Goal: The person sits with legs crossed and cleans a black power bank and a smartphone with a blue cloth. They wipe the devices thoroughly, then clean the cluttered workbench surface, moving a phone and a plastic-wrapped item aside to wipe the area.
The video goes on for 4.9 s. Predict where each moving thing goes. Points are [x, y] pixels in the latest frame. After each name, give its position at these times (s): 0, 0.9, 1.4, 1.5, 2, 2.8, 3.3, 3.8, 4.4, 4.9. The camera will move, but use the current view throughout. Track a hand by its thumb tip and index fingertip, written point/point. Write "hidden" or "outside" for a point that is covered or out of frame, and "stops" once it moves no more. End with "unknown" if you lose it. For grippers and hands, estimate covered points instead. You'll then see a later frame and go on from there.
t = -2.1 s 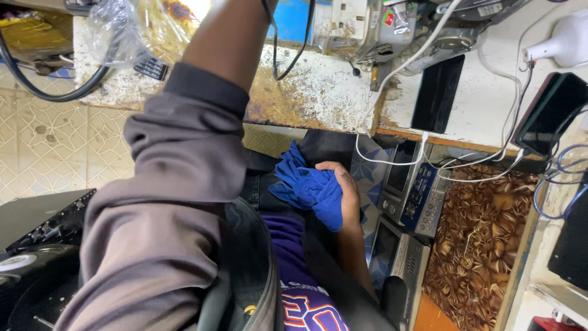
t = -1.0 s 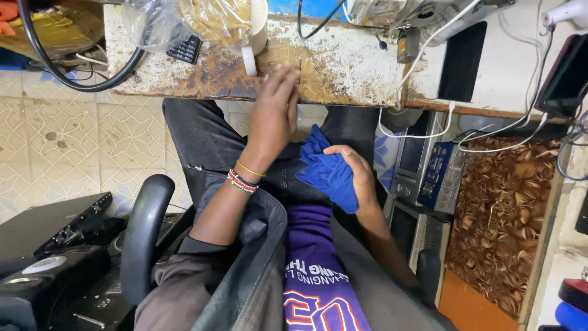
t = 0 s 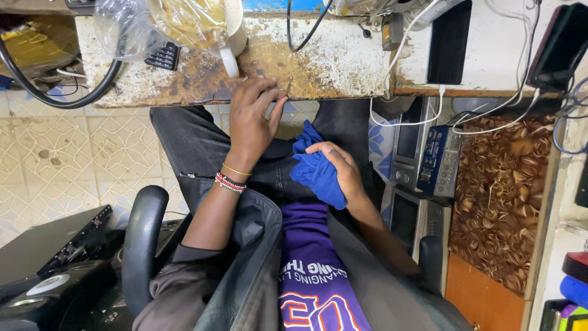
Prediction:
blue cloth: [317, 167] [319, 175] [325, 169] [324, 169] [317, 165] [321, 156] [349, 72] [283, 45] [276, 109] [280, 170]
left hand: [286, 103]/[284, 99] [340, 60]/[338, 54] outside/[355, 0] [356, 4]/[359, 1] [288, 107]/[283, 95] [302, 116]/[299, 89] [289, 130]/[310, 127] [277, 128]/[289, 126] [267, 134]/[279, 131] [254, 174]/[269, 151]
right hand: [325, 150]/[308, 152] [325, 151]/[309, 156] [335, 153]/[317, 158] [334, 152]/[317, 158] [328, 147]/[309, 152] [335, 127]/[317, 129] [353, 86]/[378, 52] [285, 72]/[272, 35] [282, 151]/[263, 120] [303, 137]/[274, 135]

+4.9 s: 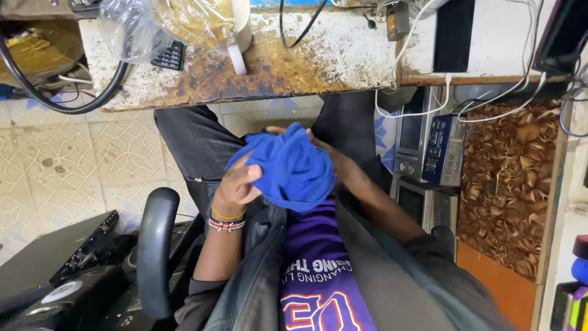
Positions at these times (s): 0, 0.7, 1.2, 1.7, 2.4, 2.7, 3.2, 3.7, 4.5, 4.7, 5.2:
blue cloth: [289, 168] [312, 62] [294, 56] [294, 56] [294, 56] [294, 56] [294, 56] [294, 56] [310, 58] [309, 69] [339, 99]
small black part: [371, 23] [371, 23] [364, 36] [357, 48] [274, 128] hidden hidden hidden hidden hidden hidden
left hand: [265, 173]/[279, 149] [277, 137]/[294, 129] [272, 139]/[281, 137] [277, 138]/[284, 135] [265, 137]/[262, 129] [51, 23]/[50, 25] outside [168, 109]/[170, 102] [295, 146]/[296, 142] stops
right hand: [311, 134]/[281, 134] [325, 83]/[334, 65] [350, 60]/[357, 38] [359, 61]/[360, 48] [308, 132]/[306, 110] [347, 92]/[350, 73] [356, 83]/[350, 75] [279, 101]/[299, 43] [280, 88]/[299, 68] [283, 103]/[298, 83] [355, 85]/[364, 71]

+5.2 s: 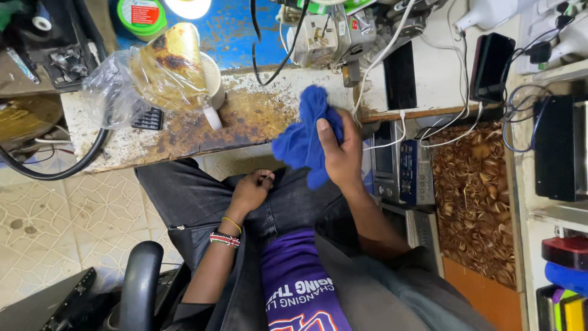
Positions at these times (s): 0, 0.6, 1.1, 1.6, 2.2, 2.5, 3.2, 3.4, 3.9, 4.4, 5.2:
blue cloth: [308, 138] [294, 113] [294, 113] [294, 113] [301, 103] [263, 94] [295, 139] [319, 146] [289, 114] [289, 121] [289, 121]
right hand: [319, 127]/[326, 114] [314, 84]/[316, 83] [302, 73]/[316, 78] [301, 69]/[314, 54] [300, 106]/[307, 90] [264, 84]/[274, 61] [308, 136]/[302, 123] [327, 131]/[319, 119] [270, 137]/[273, 108] [231, 64]/[254, 30] [242, 71]/[255, 52]

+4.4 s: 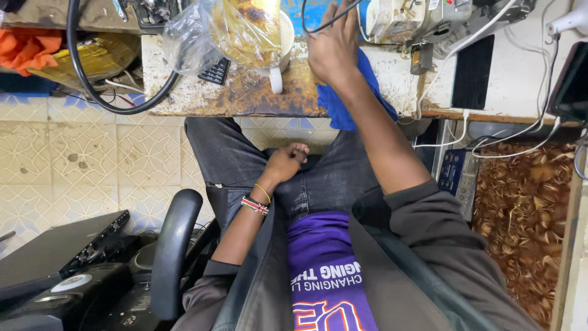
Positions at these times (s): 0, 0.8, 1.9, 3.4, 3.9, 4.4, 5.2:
blue cloth: [356, 94] [356, 94] [356, 94] [361, 84] [346, 59] [355, 89] [369, 97]
right hand: [304, 31]/outside [312, 40]/[329, 23] [341, 31]/[342, 19] [328, 116]/[342, 80] [309, 63]/[317, 32] [322, 97]/[338, 72] [368, 64]/[401, 50]

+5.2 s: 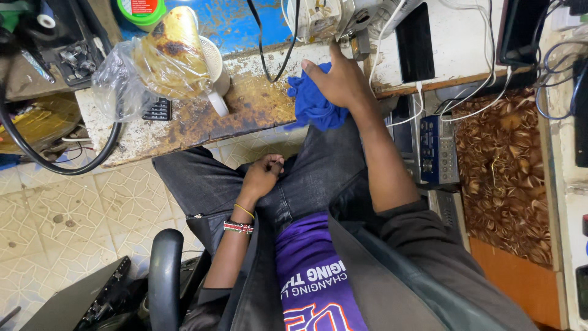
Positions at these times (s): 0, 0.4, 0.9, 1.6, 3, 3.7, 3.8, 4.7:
blue cloth: [317, 97] [318, 123] [326, 113] [322, 85] [293, 98] [293, 97] [293, 99] [480, 160]
white mug: [210, 75] [210, 75] [210, 75] [210, 75] [208, 74] [225, 100] [234, 107] [463, 150]
plastic-wrapped flatbread: [167, 57] [167, 57] [167, 57] [167, 57] [167, 57] [198, 76] [209, 84] [469, 108]
left hand: [281, 168]/[284, 166] [282, 167]/[285, 165] [282, 162]/[289, 158] [275, 162]/[283, 160] [213, 104]/[232, 100] [216, 132]/[231, 151] [222, 141]/[234, 160] [408, 157]/[388, 177]
right hand: [305, 67]/[336, 44] [309, 105]/[328, 78] [351, 77]/[339, 84] [291, 111]/[299, 76] [301, 123]/[294, 93] [303, 125]/[295, 97] [305, 124]/[296, 101] [494, 176]/[507, 169]

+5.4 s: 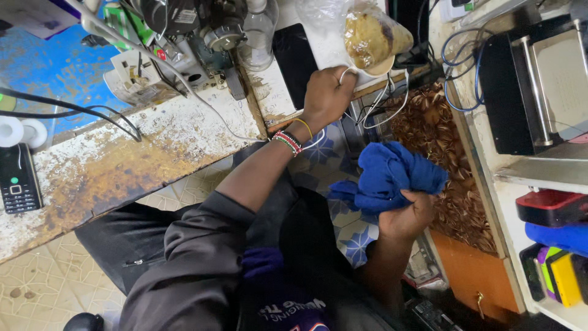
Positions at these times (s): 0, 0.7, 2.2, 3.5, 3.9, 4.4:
blue cloth: [393, 177] [305, 180] [118, 181] [118, 181] [118, 181] [111, 182]
white mug: [372, 61] [360, 69] stops
plastic-wrapped flatbread: [371, 35] [351, 46] stops
translucent glue stick: [56, 119] [56, 119] [111, 149] [222, 54] hidden hidden
left hand: [350, 78]/[347, 94] [230, 169]/[246, 163] [100, 195]/[113, 187] [182, 199]/[191, 193] stops
right hand: [409, 196]/[426, 174] [326, 188]/[321, 160] [124, 224]/[109, 208] [225, 108]/[223, 97] [193, 127]/[190, 98] [97, 219]/[74, 190]

